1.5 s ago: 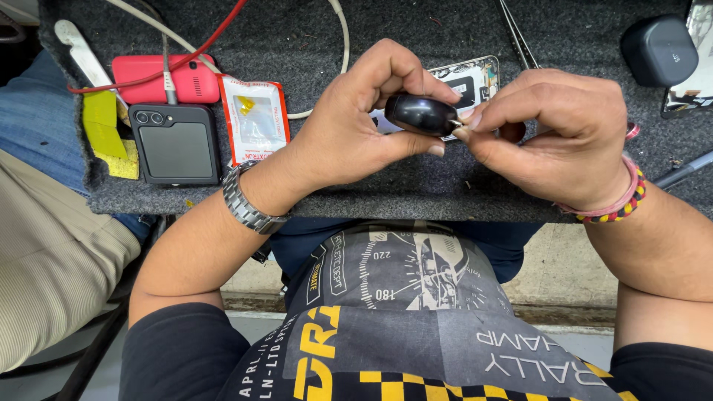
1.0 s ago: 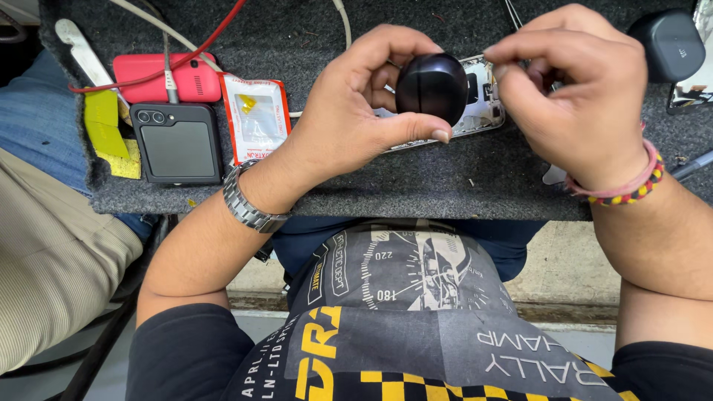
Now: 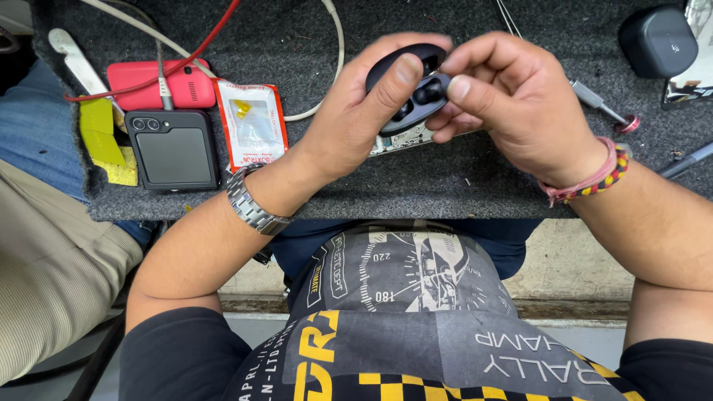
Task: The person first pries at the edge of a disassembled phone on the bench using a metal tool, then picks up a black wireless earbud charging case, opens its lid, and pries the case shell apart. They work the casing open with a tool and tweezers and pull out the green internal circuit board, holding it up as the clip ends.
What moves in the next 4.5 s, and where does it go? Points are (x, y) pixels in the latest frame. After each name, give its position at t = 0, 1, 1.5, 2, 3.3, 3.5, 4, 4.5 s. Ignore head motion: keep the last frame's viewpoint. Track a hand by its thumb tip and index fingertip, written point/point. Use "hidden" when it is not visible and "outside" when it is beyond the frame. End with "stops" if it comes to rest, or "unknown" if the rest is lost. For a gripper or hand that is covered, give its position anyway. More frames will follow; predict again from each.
black earbud charging case: (408, 91) (379, 94) (392, 117) (403, 118) (426, 126) (427, 126) (423, 112) (408, 103)
black wireless earbud: (429, 92) (547, 24) (544, 25) stops
metal tweezers: (507, 16) (507, 16) (521, 35) (542, 75) (502, 141) (488, 159) (432, 180) (517, 98)
left hand: (408, 67)/(436, 55) (356, 40)/(418, 78) (368, 77)/(426, 119) (379, 88)/(435, 120) (425, 102)/(449, 118) (414, 91)/(451, 121) (396, 64)/(452, 109) (381, 41)/(447, 94)
right hand: (457, 87)/(449, 69) (542, 46)/(563, 33) (528, 70)/(545, 44) (506, 129)/(518, 100) (449, 165)/(470, 140) (444, 177)/(472, 153) (426, 160)/(452, 157) (484, 109)/(521, 80)

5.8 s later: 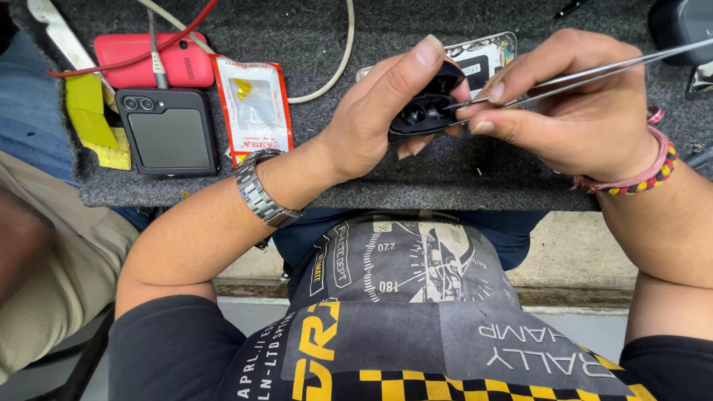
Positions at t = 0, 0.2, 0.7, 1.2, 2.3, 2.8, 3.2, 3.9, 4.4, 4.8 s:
black earbud charging case: (427, 104) (424, 99) (418, 81) (413, 84) (440, 93) (429, 83) (427, 82) (403, 97) (407, 114) (414, 129)
metal tweezers: (585, 76) (573, 89) (519, 154) (499, 167) (509, 176) (461, 178) (455, 183) (585, 117) (581, 113) (577, 125)
left hand: (417, 44)/(460, 103) (410, 40)/(454, 97) (391, 7)/(452, 70) (382, 4)/(452, 67) (420, 41)/(455, 106) (399, 29)/(461, 75) (397, 31)/(455, 81) outside/(453, 101) (392, 9)/(452, 117) (416, 34)/(450, 138)
right hand: (484, 116)/(509, 96) (472, 115)/(495, 97) (457, 108)/(456, 115) (450, 126)/(449, 128) (435, 146)/(442, 145) (426, 136)/(412, 143) (426, 137)/(407, 144) (485, 128)/(521, 103) (489, 139)/(521, 113) (485, 165)/(502, 142)

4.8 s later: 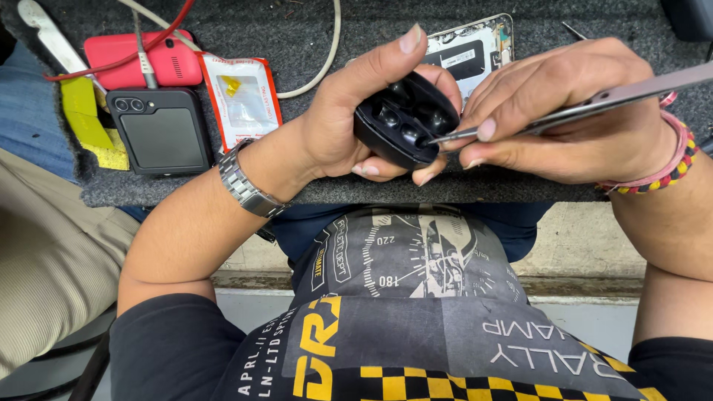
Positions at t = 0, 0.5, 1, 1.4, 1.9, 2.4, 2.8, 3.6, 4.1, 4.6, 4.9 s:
black earbud charging case: (405, 120) (409, 120) (395, 84) (392, 71) (409, 70) (423, 80) (423, 78) (412, 71) (410, 82) stops
metal tweezers: (574, 111) (577, 148) (522, 171) (512, 149) (541, 137) (518, 147) (461, 174) (461, 165) (494, 103) (487, 113) (505, 106)
left hand: (402, 21)/(443, 128) (402, 19)/(446, 120) outside/(431, 78) outside/(431, 60) (367, 6)/(451, 48) (386, 23)/(460, 62) (382, 2)/(457, 51) (374, 16)/(446, 54) (391, 21)/(444, 68) (397, 12)/(431, 88) (394, 3)/(436, 93)
right hand: (479, 156)/(495, 131) (466, 172)/(473, 155) (450, 139)/(452, 134) (453, 120)/(454, 116) (467, 131)/(485, 103) (441, 138)/(455, 121) (429, 147)/(405, 139) (422, 147)/(403, 142) (442, 103)/(458, 96) (442, 109)/(461, 106) (444, 103)/(483, 100)

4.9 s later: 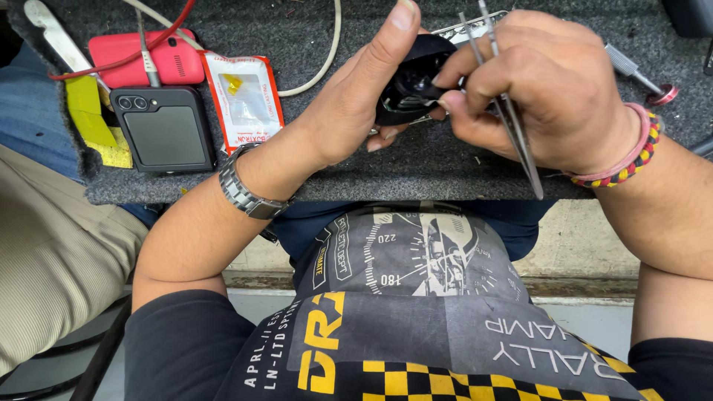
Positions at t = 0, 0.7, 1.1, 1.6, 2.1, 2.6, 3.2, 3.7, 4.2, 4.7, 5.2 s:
black earbud charging case: (410, 84) (362, 13) (359, 12) (335, 31) stops
metal tweezers: (504, 102) (606, 46) (597, 53) (584, 64) (575, 70) (574, 79) (585, 79) (650, 54) (610, 36) (569, 17) (579, 23)
green circuit board on black insert: (421, 86) (492, 72) (503, 80) (475, 80) (453, 90) (454, 105) (455, 119) (415, 70) (425, 71) (418, 69) (418, 82)
small metal charging port: hidden hidden hidden hidden hidden hidden hidden hidden hidden (503, 74) (503, 95)
left hand: (393, 0)/(436, 90) (392, 25)/outside (383, 29)/outside (415, 99)/(412, 7) (437, 123)/(432, 36) (441, 135)/(422, 62) (428, 139)/(405, 87) (400, 101)/(346, 47) (414, 108)/(353, 50) (412, 103)/(345, 53) (414, 116)/(370, 50)
right hand: (443, 100)/(482, 96) (522, 62)/(560, 47) (528, 74)/(551, 56) (503, 72)/(539, 56) (488, 81)/(526, 56) (485, 89)/(524, 75) (498, 86)/(535, 77) (548, 41)/(529, 53) (443, 78)/(461, 50) (522, 68)/(504, 49) (523, 93)/(508, 71)

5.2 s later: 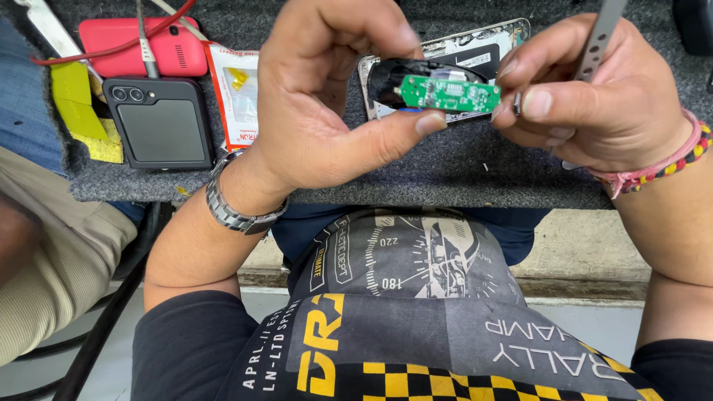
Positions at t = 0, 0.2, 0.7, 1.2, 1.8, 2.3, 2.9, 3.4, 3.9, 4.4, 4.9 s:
metal tweezers: (600, 36) (620, 51) (622, 83) (621, 134) (601, 176) (590, 179) (589, 181) (589, 182) (591, 186) (593, 194) (621, 177)
green circuit board on black insert: (440, 89) (449, 100) (466, 79) (468, 91) (471, 121) (471, 120) (474, 120) (474, 118) (474, 118) (481, 114) (482, 117)
small metal charging port: (517, 104) (517, 108) (509, 103) (510, 119) (501, 133) (491, 131) (493, 133) (494, 134) (494, 135) (497, 134) (501, 138)
left hand: (432, 122)/(393, 53) (428, 124)/(423, 79) (437, 124)/(447, 100) (443, 144)/(450, 107) (449, 157)/(450, 117) (440, 162)/(457, 124) (439, 163)/(460, 126) (439, 162)/(460, 129) (438, 163)/(452, 128) (438, 149)/(461, 134) (441, 150)/(463, 141)
right hand: (537, 103)/(524, 80) (534, 106)/(529, 86) (516, 110)/(530, 90) (507, 128)/(525, 107) (506, 133)/(517, 119) (498, 141)/(507, 124) (499, 139)/(508, 121) (500, 145)/(508, 125) (502, 145)/(508, 128) (488, 150)/(489, 118) (499, 152)/(549, 120)

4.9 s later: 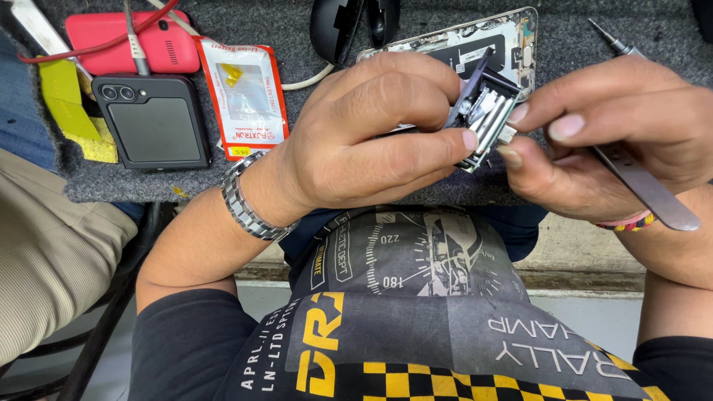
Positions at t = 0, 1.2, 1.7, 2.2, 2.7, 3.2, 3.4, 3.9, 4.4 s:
metal tweezers: (633, 176) (620, 195) (614, 201) (627, 186) (605, 195) (611, 205) (610, 208) (610, 216) (633, 198)
green circuit board on black insert: (486, 114) (485, 119) (484, 123) (492, 104) (473, 122) (478, 132) (477, 134) (478, 140) (425, 130)
small metal charging port: (506, 135) (504, 142) (502, 146) (510, 125) (490, 127) (496, 140) (494, 141) (495, 145) (501, 142)
left hand: (443, 148)/(466, 140) (437, 160)/(463, 156) (437, 163)/(463, 161) (472, 169)/(468, 117) (474, 162)/(481, 69) (479, 158)/(490, 96) (475, 156)/(492, 101) (470, 152)/(490, 110) (453, 144)/(471, 107)
right hand: (503, 149)/(557, 116) (507, 157)/(613, 129) (504, 154)/(592, 125) (511, 138)/(598, 109) (501, 138)/(516, 129) (494, 158)/(520, 141) (494, 159)/(513, 142) (490, 160)/(517, 150) (507, 150)/(571, 134)

